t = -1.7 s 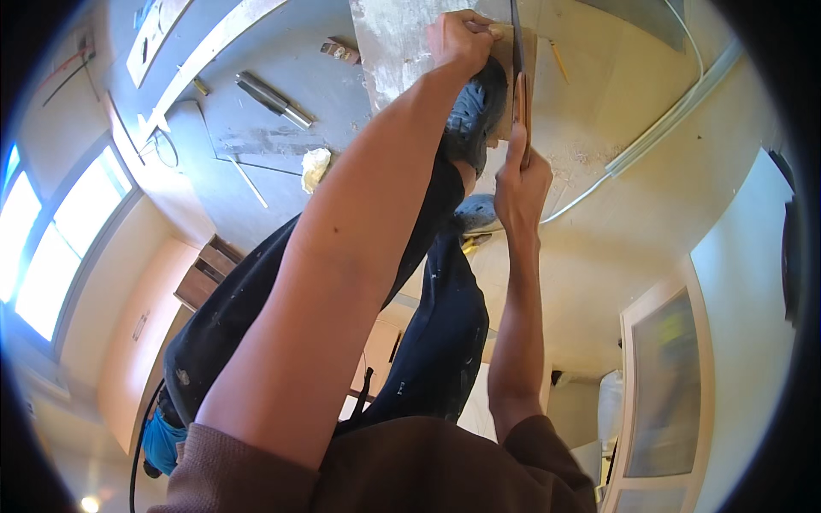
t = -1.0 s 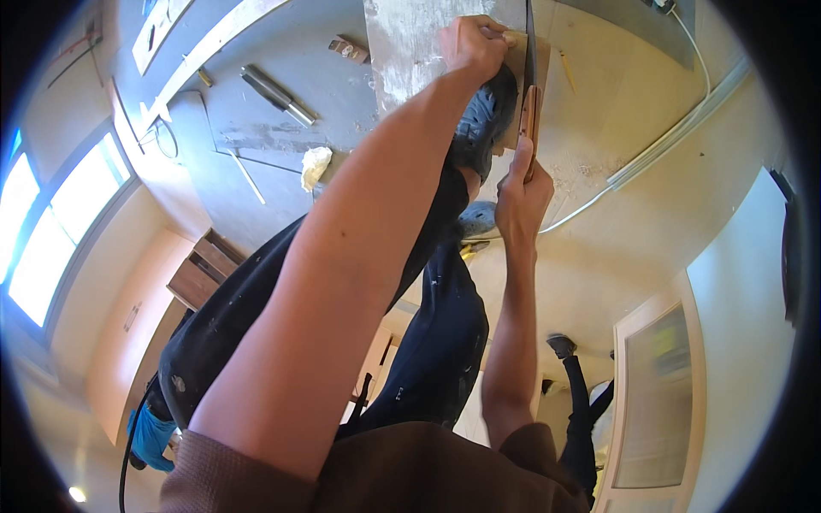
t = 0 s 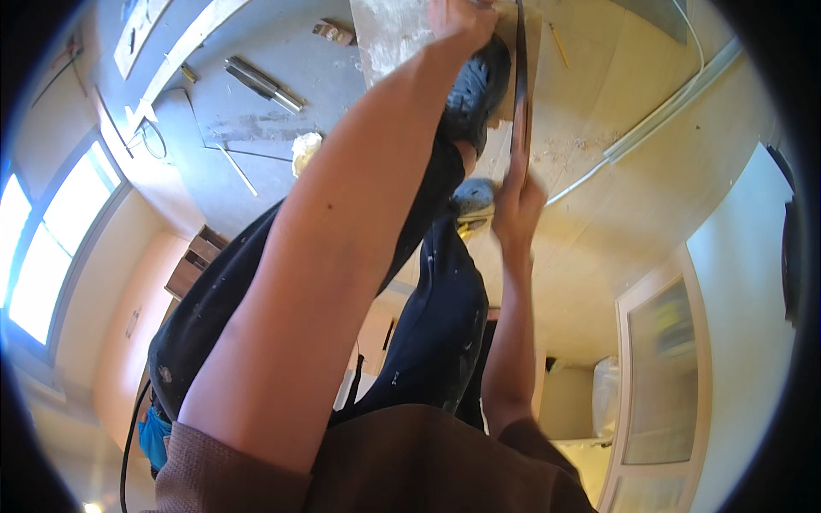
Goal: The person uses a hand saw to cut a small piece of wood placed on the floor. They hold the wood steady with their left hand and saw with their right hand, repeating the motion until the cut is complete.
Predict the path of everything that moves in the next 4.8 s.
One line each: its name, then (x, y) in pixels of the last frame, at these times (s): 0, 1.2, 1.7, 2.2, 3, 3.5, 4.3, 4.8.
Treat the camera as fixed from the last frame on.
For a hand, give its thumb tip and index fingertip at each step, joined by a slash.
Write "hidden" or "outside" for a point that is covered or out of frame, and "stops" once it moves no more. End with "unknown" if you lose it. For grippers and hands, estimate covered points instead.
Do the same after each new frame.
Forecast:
hand saw with wooden handle: (521, 113) (516, 208) (530, 91) (492, 119) (510, 207) (508, 128) (513, 71) (508, 207)
left hand: (488, 10)/(489, 8) (474, 1)/outside (482, 2)/outside outside (483, 3)/(489, 0) outside outside outside
right hand: (517, 170)/(499, 195) (501, 234)/(489, 253) (512, 168)/(500, 192) (485, 182)/(476, 201) (499, 209)/(494, 216) (493, 195)/(484, 223) (501, 142)/(491, 175) (496, 232)/(489, 236)

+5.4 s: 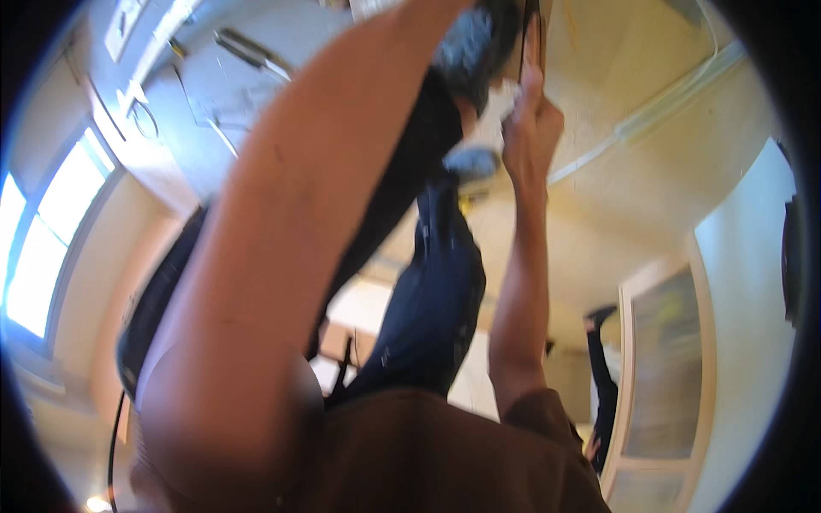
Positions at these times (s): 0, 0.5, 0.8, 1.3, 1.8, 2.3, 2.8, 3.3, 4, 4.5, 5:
hand saw with wooden handle: (532, 26) (534, 47) (516, 56) (552, 67) (545, 63) (536, 57) (525, 60) (539, 63) (527, 101) (515, 140) (503, 150)
left hand: outside outside outside (344, 29)/(343, 10) (503, 454)/(561, 408) (508, 394)/(558, 390) (462, 387)/(495, 370) (558, 380)/(577, 356) (589, 359)/(601, 352) (554, 361)/(572, 355) (531, 343)/(548, 326)
right hand: (534, 108)/(513, 153) (533, 107)/(511, 145) (523, 103)/(507, 135) (532, 80)/(523, 102) (545, 56)/(541, 92) (539, 96)/(521, 133) (515, 98)/(501, 122) (523, 96)/(507, 130) (522, 161)/(507, 180) (499, 211)/(489, 225) (484, 226)/(479, 240)

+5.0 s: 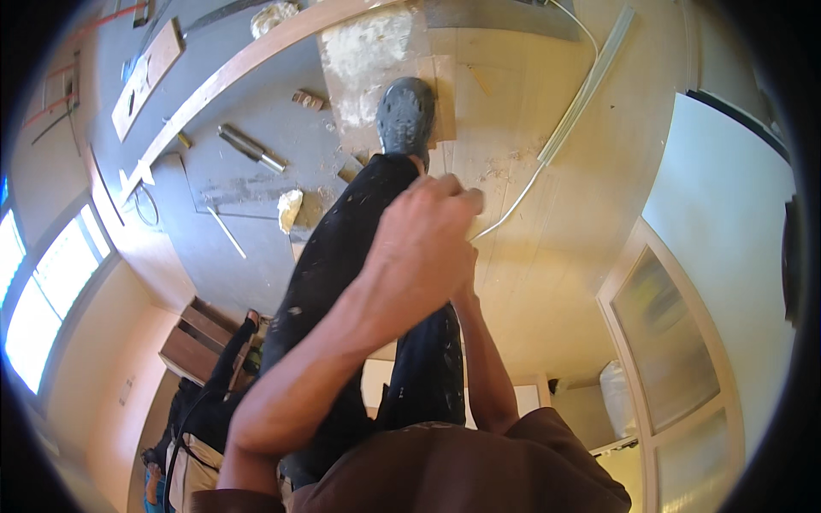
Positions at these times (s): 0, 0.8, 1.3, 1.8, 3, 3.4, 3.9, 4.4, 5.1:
hand saw with wooden handle: (442, 182) (431, 197) (447, 172) (457, 179) (456, 187) (439, 176) (437, 199) (438, 191) (438, 187)
yellow pencil: (480, 81) hidden hidden (233, 482) hidden hidden hidden hidden hidden
left hand: (462, 225)/(468, 214) (471, 76)/(476, 75) (285, 21)/(279, 6) (229, 480)/(234, 480) (239, 506)/(245, 507) (255, 390)/(254, 387) (403, 97)/(391, 91) (421, 92)/(408, 92) (404, 89)/(399, 89)
right hand: (443, 239)/(443, 257) (436, 245)/(446, 254) (456, 206)/(455, 215) (463, 199)/(468, 229) (450, 214)/(457, 182) (447, 204)/(454, 234) (439, 236)/(438, 261) (435, 230)/(435, 262) (438, 203)/(436, 233)

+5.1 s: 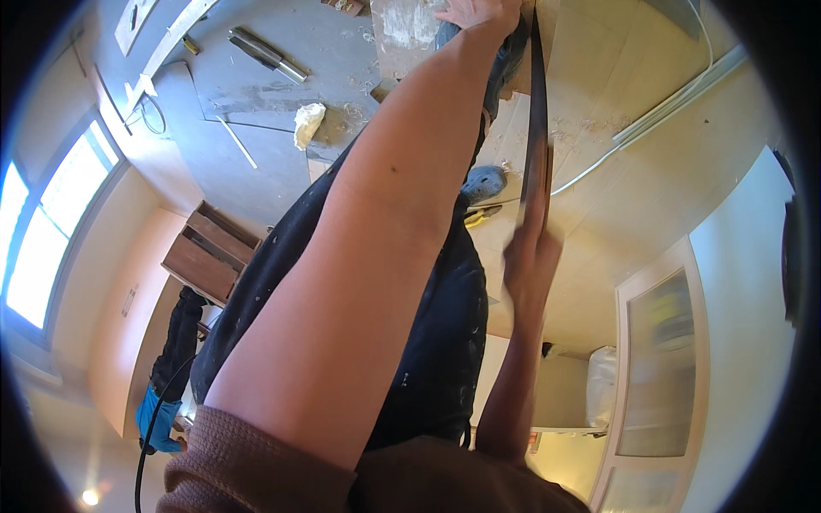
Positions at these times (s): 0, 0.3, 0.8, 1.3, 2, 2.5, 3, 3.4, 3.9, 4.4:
hand saw with wooden handle: (539, 147) (531, 185) (544, 68) (520, 199) (520, 115) (514, 145) (521, 59) (530, 65) (533, 110) (524, 179)
right hand: (536, 174)/(513, 207) (526, 207)/(504, 237) (531, 117)/(512, 156) (508, 221)/(490, 240) (506, 166)/(491, 193) (507, 198)/(496, 191) (510, 105)/(497, 133) (524, 101)/(499, 131) (519, 166)/(501, 203) (514, 166)/(503, 201)

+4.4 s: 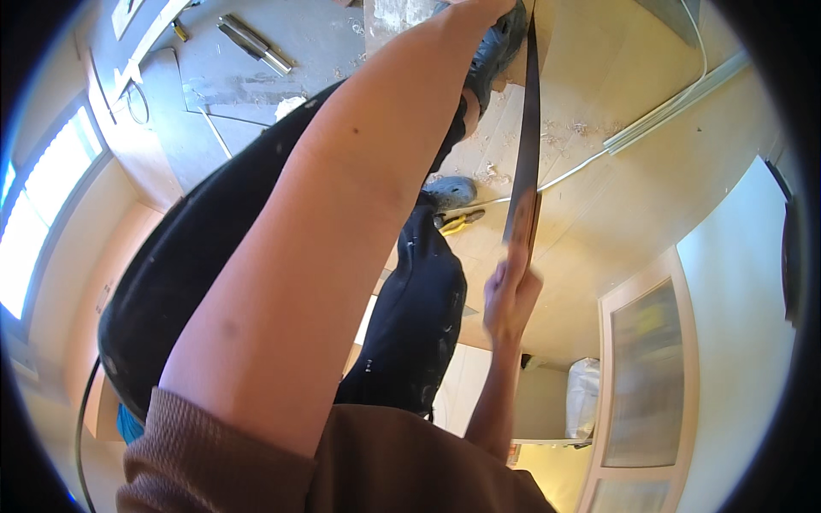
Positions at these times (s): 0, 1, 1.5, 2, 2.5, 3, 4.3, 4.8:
hand saw with wooden handle: (527, 192) (548, 69) (521, 193) (547, 137) (553, 72) (543, 136) (541, 46) (525, 159)
right hand: (518, 177)/(501, 214) (530, 138)/(508, 177) (511, 210)/(497, 232) (551, 188)/(520, 245) (552, 122)/(527, 182) (545, 199)/(515, 248) (537, 85)/(506, 142) (513, 210)/(486, 236)

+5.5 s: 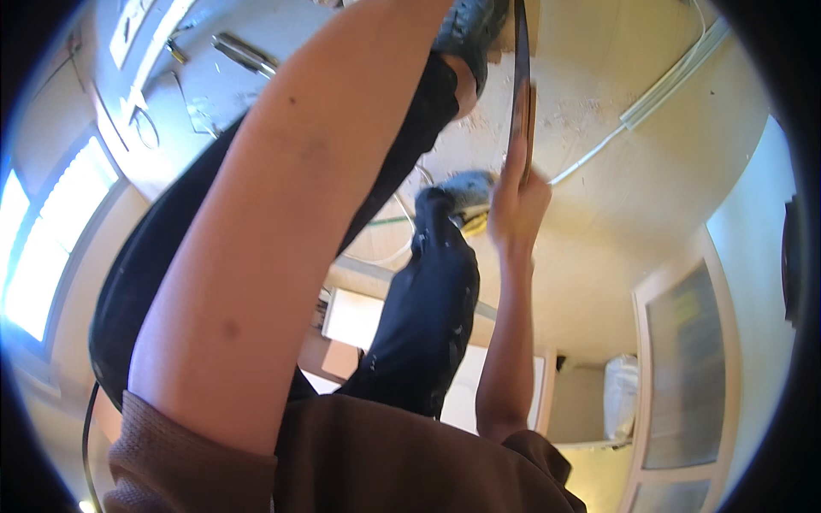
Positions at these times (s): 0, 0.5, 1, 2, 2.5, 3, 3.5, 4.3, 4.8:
hand saw with wooden handle: (523, 87) (527, 191) (547, 177) (545, 40) (553, 38) (543, 66) (532, 65) (567, 89) (567, 59)
left hand: outside outside outside outside outside outside outside (659, 308)/(676, 274) (724, 306)/(730, 288)
right hand: (511, 143)/(498, 183) (519, 222)/(496, 240) (540, 238)/(510, 279) (551, 94)/(532, 171) (559, 87)/(538, 181) (538, 114)/(519, 185) (528, 90)/(516, 135) (559, 172)/(563, 157) (569, 135)/(586, 123)

